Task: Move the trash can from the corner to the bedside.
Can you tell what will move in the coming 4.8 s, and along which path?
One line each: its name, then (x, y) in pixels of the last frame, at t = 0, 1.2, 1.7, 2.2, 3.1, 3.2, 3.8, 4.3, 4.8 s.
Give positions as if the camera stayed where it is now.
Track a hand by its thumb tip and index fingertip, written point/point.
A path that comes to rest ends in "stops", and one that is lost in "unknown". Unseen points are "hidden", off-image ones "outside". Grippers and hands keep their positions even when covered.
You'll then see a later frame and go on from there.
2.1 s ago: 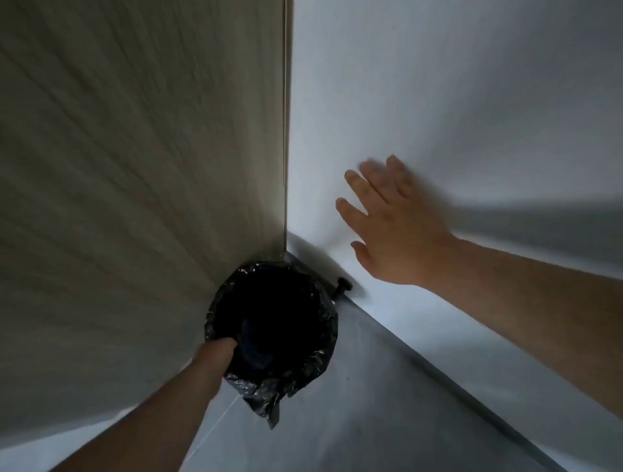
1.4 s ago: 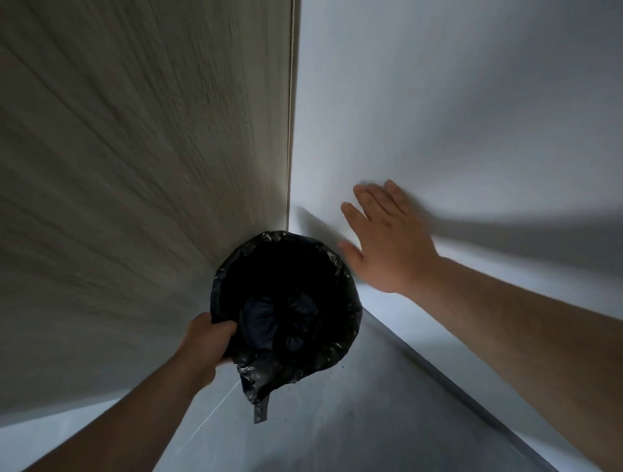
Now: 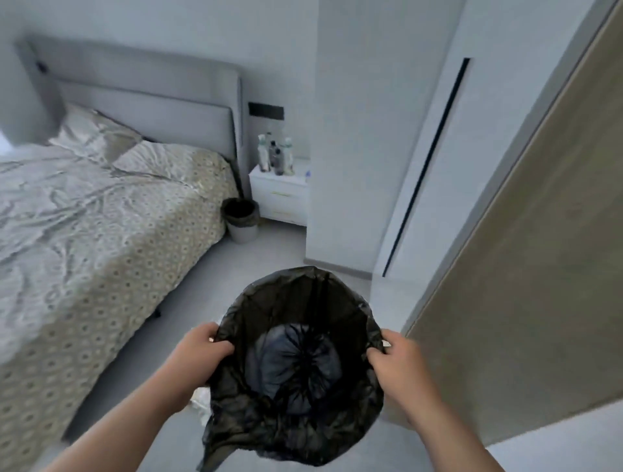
trash can with black liner: (297, 362) (166, 221) (146, 209) (148, 234) (189, 284) (186, 284) (151, 331) (149, 342) (153, 345)
left hand: (232, 351)/(236, 344) (106, 207)/(106, 209) (93, 188)/(95, 189) (113, 214)/(114, 214) (160, 275)/(162, 275) (157, 277)/(159, 277) (121, 327)/(120, 327) (118, 344)/(116, 342) (122, 343)/(121, 348)
right hand: (373, 354)/(368, 358) (211, 197)/(210, 199) (182, 184)/(183, 189) (178, 216)/(176, 218) (210, 279)/(213, 281) (207, 281)/(211, 283) (173, 318)/(171, 317) (171, 327)/(168, 324) (173, 325)/(170, 326)

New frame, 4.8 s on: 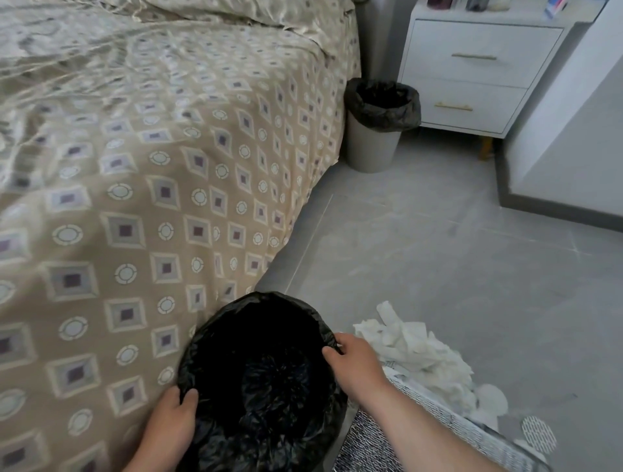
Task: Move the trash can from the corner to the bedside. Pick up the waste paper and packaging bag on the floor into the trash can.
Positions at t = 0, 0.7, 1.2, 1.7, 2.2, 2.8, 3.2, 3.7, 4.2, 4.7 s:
silver foil packaging bag: (409, 433) (409, 433) outside outside (424, 462) (478, 448) (362, 375) (238, 330) (258, 343) (257, 375)
bunch of white paper strips: hidden hidden hidden hidden (421, 365) (495, 314) (533, 320) (474, 350) (473, 349) (419, 342)
left hand: (193, 392)/(191, 401) (389, 395)/(335, 283) (449, 433)/(397, 387) (444, 469)/(388, 419) (418, 460)/(387, 420) (462, 441)/(456, 445) (343, 377)/(326, 388) (213, 364)/(199, 347) (251, 364)/(233, 351) (233, 352)/(192, 275)
right hand: (325, 348)/(317, 350) (468, 392)/(470, 362) (536, 459)/(544, 442) (497, 399)/(499, 382) (436, 376)/(431, 351) (531, 326)/(529, 301) (615, 325)/(606, 305) (536, 335)/(534, 321) (526, 327)/(531, 318) (467, 323)/(472, 312)

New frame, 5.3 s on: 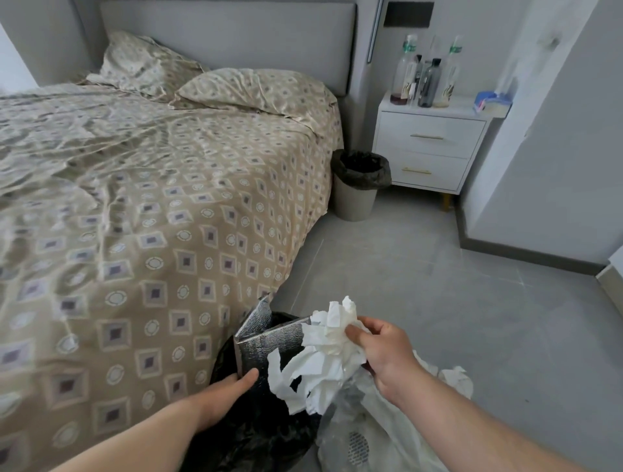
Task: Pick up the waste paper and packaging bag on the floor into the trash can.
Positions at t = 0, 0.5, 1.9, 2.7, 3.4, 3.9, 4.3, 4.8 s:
bunch of white paper strips: (319, 355) (282, 366) (288, 405) (288, 405) (288, 405) (288, 405) (288, 405) hidden
small crumpled white tissue: hidden hidden hidden hidden hidden (404, 391) (386, 355) (289, 409)
crumpled white paper piece: hidden hidden hidden hidden hidden (435, 406) (439, 363) (334, 364)
left hand: (259, 370)/(256, 378) (266, 390)/(247, 360) (262, 424)/(221, 365) (401, 398)/(371, 332) (403, 422)/(392, 393) (390, 387)/(396, 391) (369, 347)/(373, 350) (278, 396)/(274, 405)
right hand: (343, 330)/(347, 322) (280, 376)/(288, 362) (328, 354)/(323, 357) (442, 381)/(441, 363) (466, 444)/(463, 414) (447, 423)/(439, 423) (461, 362)/(460, 363) (355, 349)/(354, 344)

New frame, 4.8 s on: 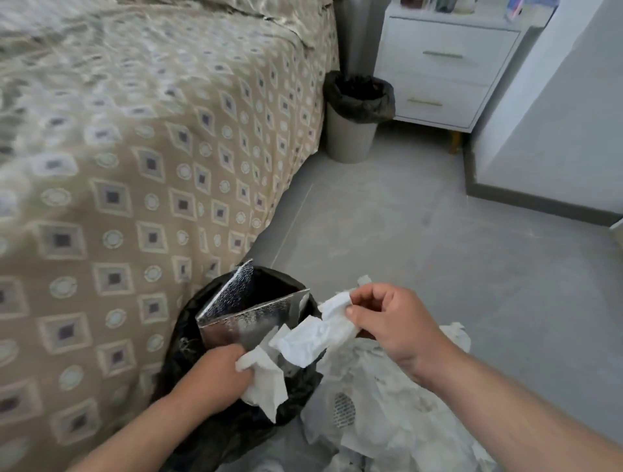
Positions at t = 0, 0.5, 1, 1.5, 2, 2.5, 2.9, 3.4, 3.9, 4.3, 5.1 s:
small crumpled white tissue: (263, 378) (245, 366) (245, 359) hidden hidden hidden hidden hidden hidden hidden hidden
crumpled white paper piece: (316, 333) (273, 348) (274, 342) (308, 356) (308, 356) (308, 356) (308, 356) hidden hidden hidden hidden
paper scraps with round printed seal: hidden hidden hidden hidden hidden (388, 345) (394, 344) (406, 319) (304, 286) (281, 344) (271, 357)
bunch of torn white tissues: hidden hidden hidden hidden hidden (397, 387) (402, 385) (434, 372) (447, 355) (444, 360) (384, 328)
left hand: (250, 363)/(244, 374) (235, 372)/(235, 330) (246, 354)/(220, 338) (454, 329)/(437, 307) (393, 386)/(397, 319) (374, 364)/(379, 340) (370, 345)/(379, 349) (385, 318)/(397, 319) (281, 289)/(296, 280) (240, 352)/(255, 342) (245, 358)/(232, 341)
right hand: (345, 313)/(344, 308) (287, 339)/(281, 325) (270, 363)/(266, 343) (483, 340)/(471, 336) (456, 393)/(454, 371) (394, 393)/(420, 360) (418, 387)/(415, 383) (470, 367)/(465, 360) (477, 354)/(472, 348) (463, 357)/(460, 348) (395, 315)/(393, 303)

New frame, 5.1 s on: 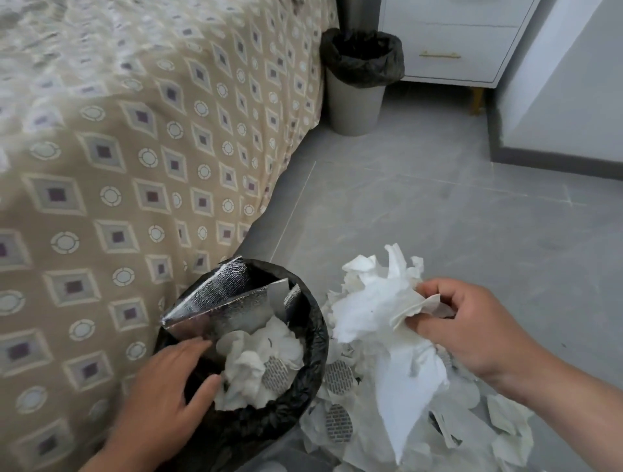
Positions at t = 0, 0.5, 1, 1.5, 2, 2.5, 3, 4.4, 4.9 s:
bunch of torn white tissues: (389, 326) (227, 353) (239, 363) (264, 321) (264, 321) (264, 321) (264, 321) hidden hidden
wad of white paper scraps: hidden hidden hidden hidden hidden (391, 324) (408, 304) (261, 358) (249, 366)
large white tissue sheets: hidden hidden hidden hidden (418, 428) (404, 413) (429, 413) (467, 364) (347, 288)
left hand: (222, 371)/(217, 347) (193, 382)/(185, 342) (198, 397)/(184, 344) (432, 350)/(441, 310) (406, 344)/(397, 297) (371, 333)/(379, 335) (400, 306)/(401, 309) (257, 384)/(270, 373) (212, 376)/(198, 346)
right hand: (398, 317)/(395, 303) (243, 373)/(232, 364) (230, 394)/(225, 331) (478, 389)/(474, 372) (459, 403)/(472, 382) (397, 422)/(415, 374) (466, 392)/(453, 390) (495, 357)/(484, 347) (374, 279)/(362, 261)

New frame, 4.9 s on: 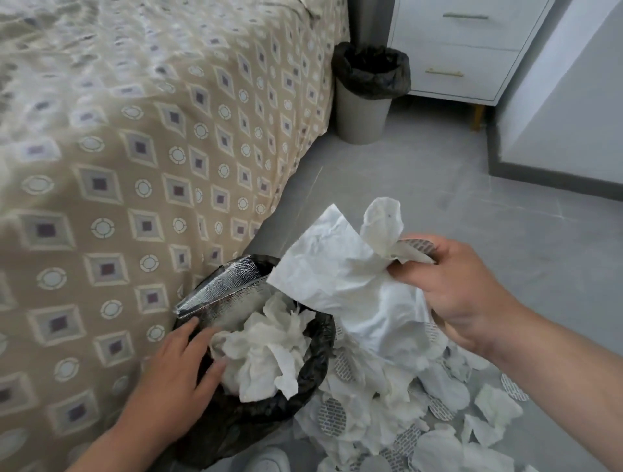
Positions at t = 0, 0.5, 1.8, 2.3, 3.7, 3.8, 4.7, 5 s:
large white tissue sheets: (355, 282) (254, 347) (238, 333) (238, 333) (238, 333) (238, 333) hidden hidden
narrow white paper scrap: hidden hidden hidden hidden (457, 397) (461, 388) (290, 354) (290, 354)
white tissues with printed seal: hidden hidden hidden (462, 379) (483, 331) (489, 318) (383, 299) (302, 296)
left hand: (231, 355)/(215, 331) (188, 362)/(187, 335) (441, 315)/(434, 287) (394, 386)/(368, 325) (418, 380)/(422, 373) (417, 373)/(426, 370) (247, 359)/(254, 298) (200, 337)/(201, 329)
right hand: (384, 271)/(374, 254) (263, 316)/(253, 307) (487, 384)/(481, 380) (488, 379)/(483, 374) (496, 349)/(505, 344) (498, 343)/(506, 337) (394, 311)/(401, 292) (309, 308)/(316, 288)

